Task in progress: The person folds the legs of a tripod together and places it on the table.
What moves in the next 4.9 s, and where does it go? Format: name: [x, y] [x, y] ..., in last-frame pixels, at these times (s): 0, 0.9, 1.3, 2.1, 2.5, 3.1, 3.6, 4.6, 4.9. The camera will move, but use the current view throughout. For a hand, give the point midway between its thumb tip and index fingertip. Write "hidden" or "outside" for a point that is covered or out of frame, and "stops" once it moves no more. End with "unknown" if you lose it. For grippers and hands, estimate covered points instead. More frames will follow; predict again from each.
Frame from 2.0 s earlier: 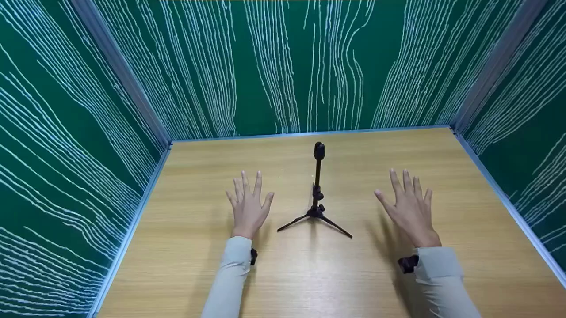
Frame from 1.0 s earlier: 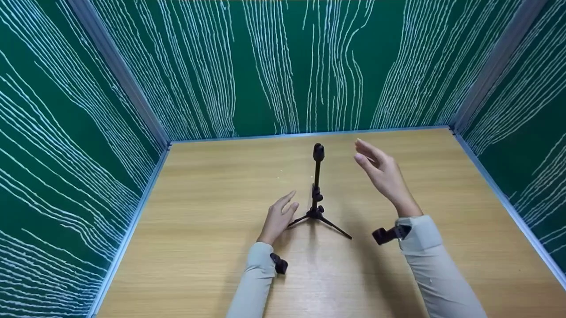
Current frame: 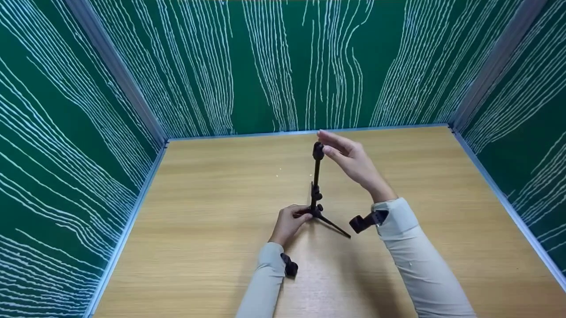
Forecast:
right hand: [332, 138] [326, 145] [325, 148] [325, 150] [325, 152] stops

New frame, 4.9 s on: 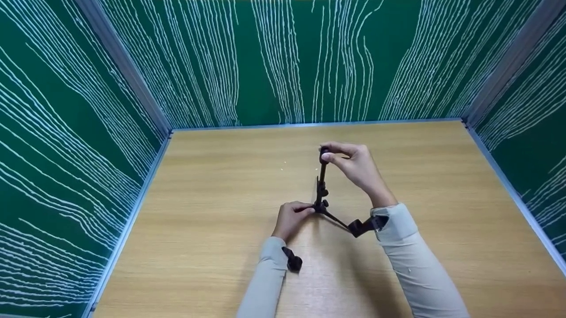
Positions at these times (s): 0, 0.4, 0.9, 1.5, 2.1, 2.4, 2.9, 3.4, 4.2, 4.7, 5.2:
right hand: [332, 150] [332, 149] [332, 149] [332, 151] [331, 154] [331, 155] [330, 160] [330, 164] [329, 171] stops

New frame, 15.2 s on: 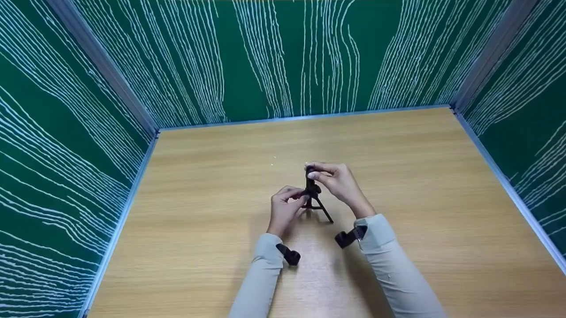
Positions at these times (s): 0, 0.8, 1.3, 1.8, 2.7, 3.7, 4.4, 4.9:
right hand: [319, 168] [318, 166] [317, 166] [317, 165] [317, 164] [323, 167] [331, 188] [331, 200]

